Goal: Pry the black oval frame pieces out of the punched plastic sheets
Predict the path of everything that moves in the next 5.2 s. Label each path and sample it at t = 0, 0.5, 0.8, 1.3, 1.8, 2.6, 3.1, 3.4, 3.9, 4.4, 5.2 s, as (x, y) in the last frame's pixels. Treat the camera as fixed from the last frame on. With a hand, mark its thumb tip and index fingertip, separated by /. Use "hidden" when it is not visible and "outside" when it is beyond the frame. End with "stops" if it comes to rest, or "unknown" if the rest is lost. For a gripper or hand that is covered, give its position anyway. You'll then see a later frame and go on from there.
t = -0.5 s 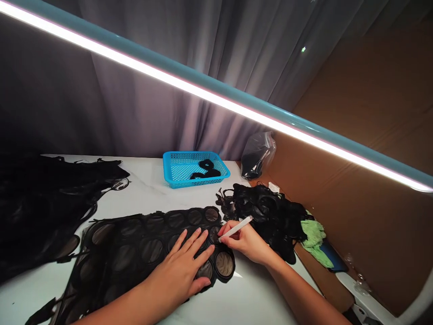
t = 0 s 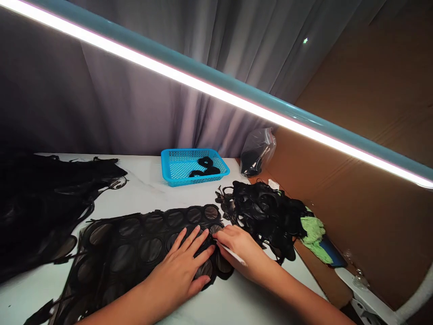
black punched plastic sheet: (147, 257) (147, 257) (147, 257) (147, 257) (147, 257) (156, 258) (172, 247) (172, 253) (169, 256) (169, 255) (164, 257)
slim silver prying tool: (231, 253) (227, 203) (226, 203) (226, 203) (221, 224) (257, 201) (237, 221) (245, 225) (249, 229) (239, 231) (250, 233)
left hand: (205, 277)/(216, 249) (209, 254)/(212, 226) (207, 250)/(211, 225) (206, 250)/(212, 225) (206, 250)/(212, 225) (202, 207)/(198, 207) (205, 203)/(194, 206) (206, 216)/(191, 209) (205, 224)/(191, 215) (207, 200)/(196, 203) (207, 244)/(223, 224)
right hand: (223, 240)/(221, 245) (215, 214)/(220, 216) (214, 214)/(216, 215) (213, 215)/(215, 217) (214, 219)/(211, 222) (243, 195)/(242, 201) (218, 215)/(209, 212) (222, 221)/(218, 214) (223, 227)/(219, 216) (220, 222)/(226, 226) (226, 226)/(228, 231)

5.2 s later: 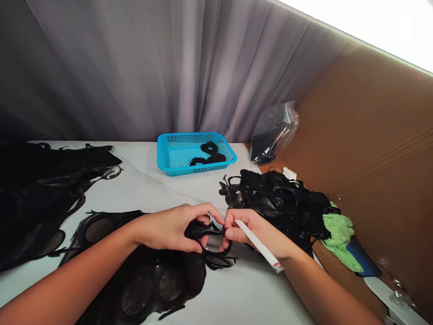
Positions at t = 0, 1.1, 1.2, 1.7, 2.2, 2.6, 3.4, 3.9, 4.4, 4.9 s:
black punched plastic sheet: (149, 266) (150, 266) (152, 268) (139, 277) (124, 270) stops
slim silver prying tool: (257, 244) (241, 264) (242, 270) (246, 235) (264, 242) (255, 257) (254, 260) (251, 262) (280, 248) (263, 256)
right hand: (225, 234)/(229, 236) (234, 260)/(239, 253) (235, 258)/(239, 256) (225, 220)/(231, 226) (226, 257)/(233, 252) (229, 271)/(239, 273) (234, 270)/(243, 280) (234, 272)/(243, 281) (260, 237)/(256, 239) (225, 258)/(230, 265)

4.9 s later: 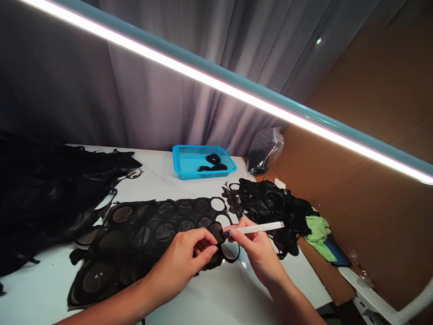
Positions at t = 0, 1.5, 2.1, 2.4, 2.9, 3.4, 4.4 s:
slim silver prying tool: (257, 228) (307, 232) (252, 279) (247, 278) (218, 164) (238, 175) (230, 249)
black oval frame ring: (216, 233) (207, 231) (203, 246) (204, 243) (211, 158) hidden hidden
left hand: (217, 247)/(218, 251) (202, 237)/(203, 244) (212, 251)/(210, 257) (212, 246)/(209, 254) (194, 252)/(210, 233) (197, 252)/(210, 232) (187, 291)/(206, 269)
right hand: (231, 230)/(234, 238) (279, 213)/(274, 214) (221, 253)/(237, 258) (221, 250)/(235, 256) (215, 161)/(220, 161) (219, 163)/(214, 172) (211, 259)/(221, 263)

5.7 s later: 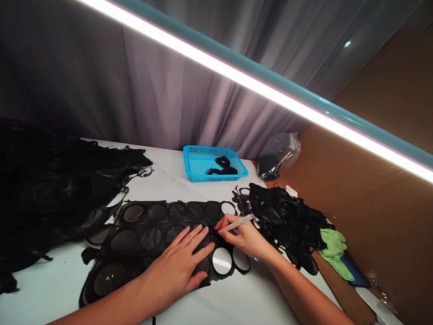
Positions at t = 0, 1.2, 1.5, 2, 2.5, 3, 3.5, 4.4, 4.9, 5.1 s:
slim silver prying tool: (236, 224) (231, 240) (233, 199) (228, 203) (220, 204) (212, 206) (210, 205) (246, 190) (214, 232) (214, 231)
left hand: (202, 271)/(216, 247) (200, 271)/(217, 247) (204, 265)/(216, 242) (200, 257)/(212, 233) (200, 257)/(212, 233) (187, 253)/(196, 227) (187, 252)/(196, 227) (187, 252)/(194, 225) (181, 284)/(196, 253) (180, 285)/(196, 253)
right hand: (222, 232)/(224, 236) (228, 226)/(225, 230) (225, 199)/(223, 203) (215, 212)/(220, 215) (222, 204)/(220, 209) (198, 211)/(197, 215) (196, 214)/(201, 218) (228, 190)/(226, 193) (199, 241)/(198, 246) (198, 241)/(200, 247)

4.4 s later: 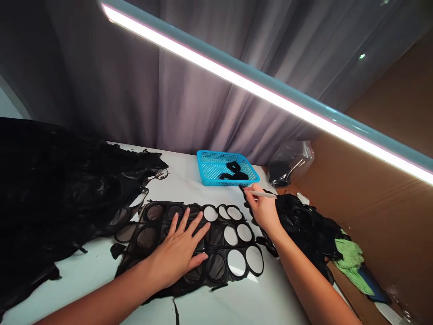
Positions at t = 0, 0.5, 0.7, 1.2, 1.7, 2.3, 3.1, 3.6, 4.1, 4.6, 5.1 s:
slim silver prying tool: (261, 194) (231, 234) (231, 233) (232, 233) (266, 216) (245, 272) (242, 270) (283, 241) (216, 273) (216, 270) (248, 232)
black oval film cutout: (214, 237) (214, 237) (214, 237) (214, 237) (233, 220) hidden hidden hidden hidden hidden hidden
black oval film cutout: (216, 266) (216, 266) (216, 266) (216, 266) (216, 266) (216, 266) (216, 266) (249, 229) hidden hidden hidden
black oval film cutout: hidden hidden hidden hidden hidden hidden hidden hidden (189, 281) (189, 281) (213, 242)
left hand: (204, 252)/(211, 227) (200, 282)/(214, 253) (199, 283)/(214, 253) (199, 283)/(215, 252) (200, 283)/(214, 255) (195, 319)/(219, 287) (193, 323)/(219, 293) (192, 323)/(220, 296) outside/(188, 297) outside/(190, 299) outside/(186, 301)
right hand: (243, 193)/(241, 197) (217, 242)/(216, 247) (216, 242)/(219, 248) (215, 243)/(216, 247) (247, 209)/(245, 214) (226, 269)/(222, 274) (223, 279)/(226, 285) (256, 235)/(252, 237) (199, 280)/(195, 284) (196, 284)/(199, 289) (225, 236)/(223, 243)

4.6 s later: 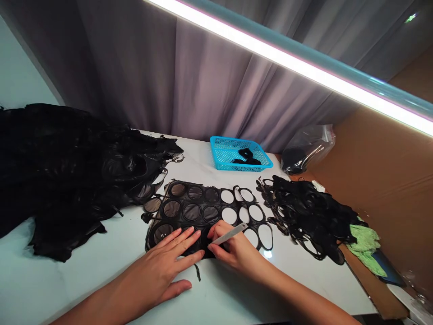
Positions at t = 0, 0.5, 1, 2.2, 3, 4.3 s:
slim silver prying tool: (229, 235) (260, 206) (225, 209) (250, 178) (224, 187) (267, 191)
black oval film cutout: (204, 242) (227, 214) hidden hidden hidden hidden
left hand: (188, 281)/(207, 254) (185, 284)/(204, 257) (197, 248)/(209, 225) (200, 240)/(208, 220) (202, 223)/(210, 203) (202, 220)/(214, 204)
right hand: (212, 244)/(215, 247) (237, 209)/(236, 215) (210, 216)/(210, 221) (234, 179)/(234, 183) (211, 195)/(215, 200) (250, 193)/(247, 199)

